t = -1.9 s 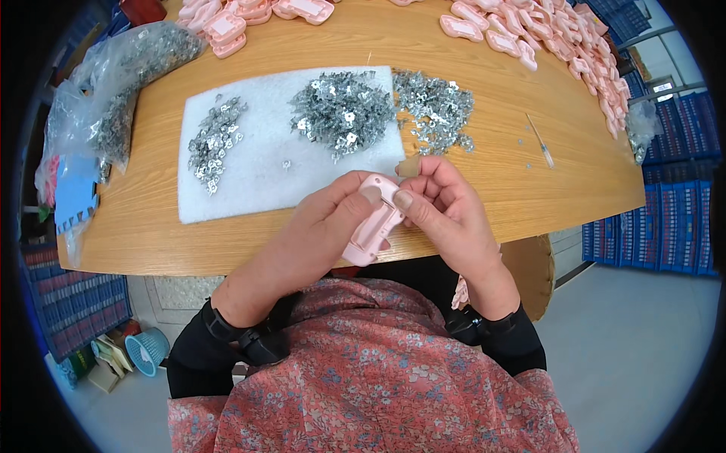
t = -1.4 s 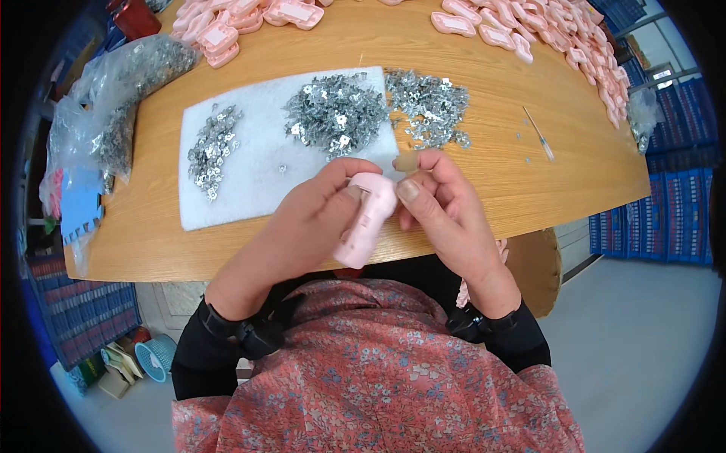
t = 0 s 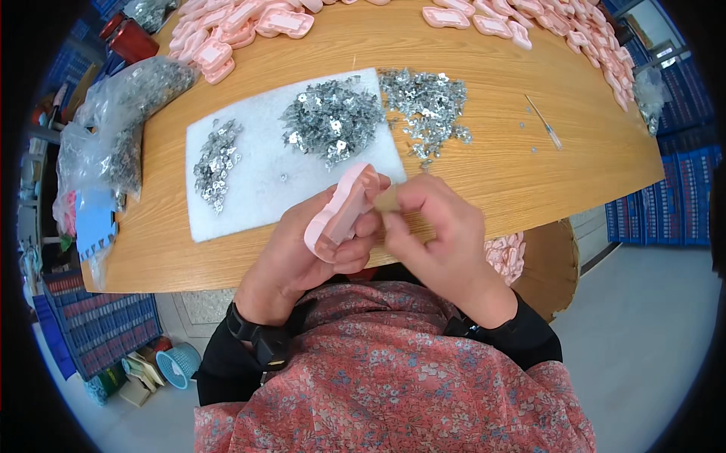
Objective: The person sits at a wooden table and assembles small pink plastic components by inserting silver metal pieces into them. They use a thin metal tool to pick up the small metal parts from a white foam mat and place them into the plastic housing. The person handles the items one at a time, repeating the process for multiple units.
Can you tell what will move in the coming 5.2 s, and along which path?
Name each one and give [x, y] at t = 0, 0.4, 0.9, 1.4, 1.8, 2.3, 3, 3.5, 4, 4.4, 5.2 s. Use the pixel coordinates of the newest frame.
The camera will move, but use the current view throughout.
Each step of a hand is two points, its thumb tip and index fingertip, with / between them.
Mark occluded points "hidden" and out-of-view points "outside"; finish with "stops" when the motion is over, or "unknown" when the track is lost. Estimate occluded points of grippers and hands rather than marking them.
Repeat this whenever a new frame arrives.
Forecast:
pink plastic housing: [341, 213] [382, 186] [351, 265] [275, 247] [244, 243] [270, 217] [299, 194] [318, 217] [324, 218] [325, 222] [304, 221]
small silver metal contact: [284, 178] [284, 178] [284, 178] [284, 178] [291, 185] [302, 195] [319, 198] [321, 190] [327, 196] hidden hidden
left hand: [345, 185]/[381, 186] [364, 175]/[375, 152] [350, 236]/[383, 221] [244, 212]/[291, 198] [212, 215]/[250, 195] [272, 206]/[281, 171] [321, 207]/[312, 154] [291, 178]/[338, 172] [297, 180]/[340, 177] [301, 184]/[344, 177] [304, 190]/[338, 187]
right hand: [388, 220]/[384, 199] [382, 233]/[400, 193] [422, 210]/[422, 191] [345, 197]/[333, 183] [307, 216]/[288, 200] [316, 200]/[320, 182] [333, 201]/[330, 184] [336, 192]/[339, 177] [347, 199]/[339, 186] [343, 194]/[346, 170] [352, 198]/[346, 169]

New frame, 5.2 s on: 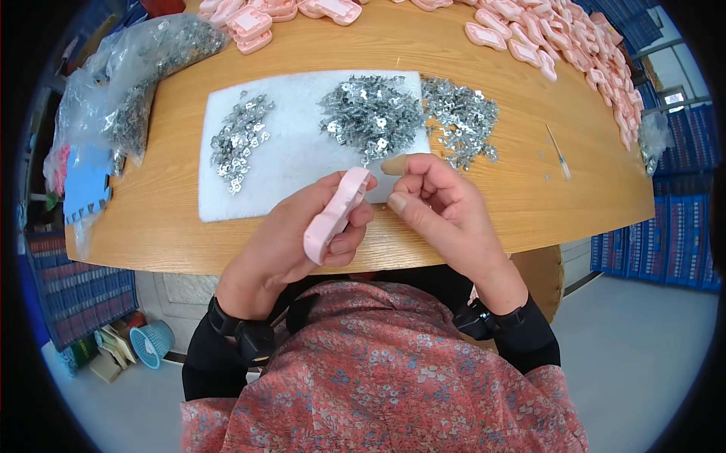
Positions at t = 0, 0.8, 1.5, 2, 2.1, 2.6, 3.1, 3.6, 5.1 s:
pink plastic housing: [337, 215] [333, 220] [300, 193] [302, 209] [305, 209] [307, 209] [340, 185] [351, 191] [378, 218]
small silver metal contact: hidden hidden hidden hidden hidden [415, 161] [380, 184] [393, 192] [391, 191]
left hand: [344, 183]/[376, 185] [339, 186]/[377, 190] [293, 168]/[316, 159] [275, 173]/[321, 160] [278, 173]/[325, 159] [293, 182]/[333, 163] [372, 190]/[366, 143] [374, 188]/[378, 150] [367, 170]/[395, 162]
right hand: [394, 199]/[390, 168] [452, 176]/[451, 165] [512, 167]/[515, 159] [416, 166]/[414, 153] [409, 161]/[406, 150] [415, 167]/[420, 155] [390, 194]/[400, 180] [399, 189]/[402, 167] [404, 200]/[407, 178]

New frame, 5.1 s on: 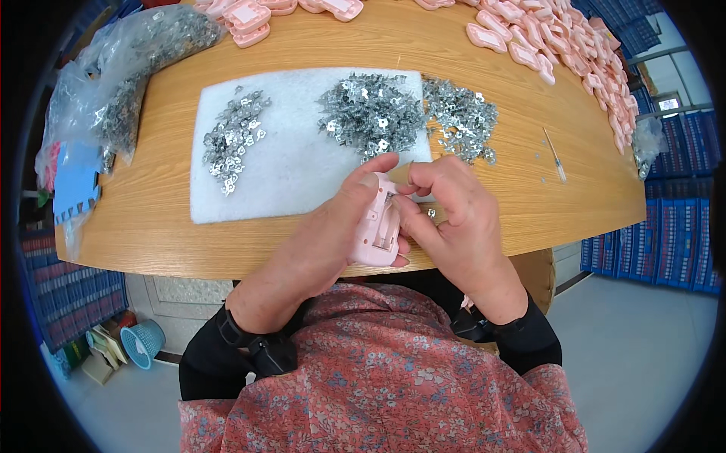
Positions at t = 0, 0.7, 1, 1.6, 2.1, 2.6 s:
pink plastic housing: [378, 221] [379, 223] [381, 221] [392, 238] [356, 223] [367, 232]
small silver metal contact: [392, 195] [395, 196] [399, 201] hidden hidden [396, 215]
left hand: [367, 172]/[394, 164] [373, 177]/[403, 172] [371, 174]/[396, 169] [386, 214]/[399, 191] [364, 196]/[402, 199] [367, 193]/[411, 206]
right hand: [405, 204]/[409, 182] [406, 198]/[405, 179] [417, 199]/[420, 177] [409, 200]/[408, 178] [394, 209]/[392, 191] [417, 204]/[403, 189]

